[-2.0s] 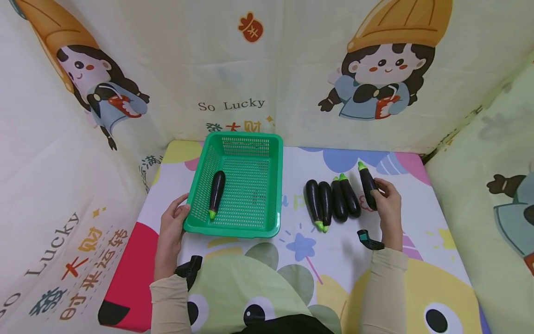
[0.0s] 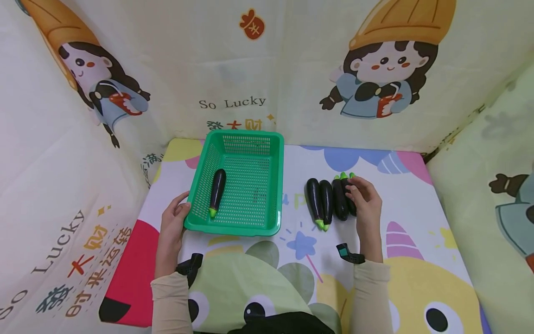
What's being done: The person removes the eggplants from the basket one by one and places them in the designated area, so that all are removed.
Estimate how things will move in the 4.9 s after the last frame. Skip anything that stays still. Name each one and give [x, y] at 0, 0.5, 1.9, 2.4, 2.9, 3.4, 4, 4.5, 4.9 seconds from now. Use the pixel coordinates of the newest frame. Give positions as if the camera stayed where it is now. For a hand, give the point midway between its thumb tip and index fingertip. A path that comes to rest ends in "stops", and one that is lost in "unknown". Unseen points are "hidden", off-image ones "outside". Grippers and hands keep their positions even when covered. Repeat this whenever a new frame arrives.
right hand: [354, 182] [313, 179] [231, 186] [220, 186] [217, 189] [213, 197] [208, 199] [207, 205] [207, 204]

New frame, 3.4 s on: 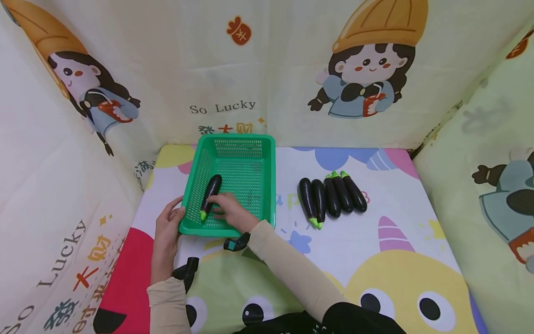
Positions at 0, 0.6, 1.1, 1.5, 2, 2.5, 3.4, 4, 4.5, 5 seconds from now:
dark purple eggplant: [210, 196] [208, 197] [214, 199] [215, 198] [213, 192] [211, 187] [228, 181] [267, 175] [287, 186] [289, 194]
right hand: [207, 200] [202, 203] [201, 208] [202, 208] [202, 205] [206, 192] [225, 178] [264, 173] [289, 184] [291, 194]

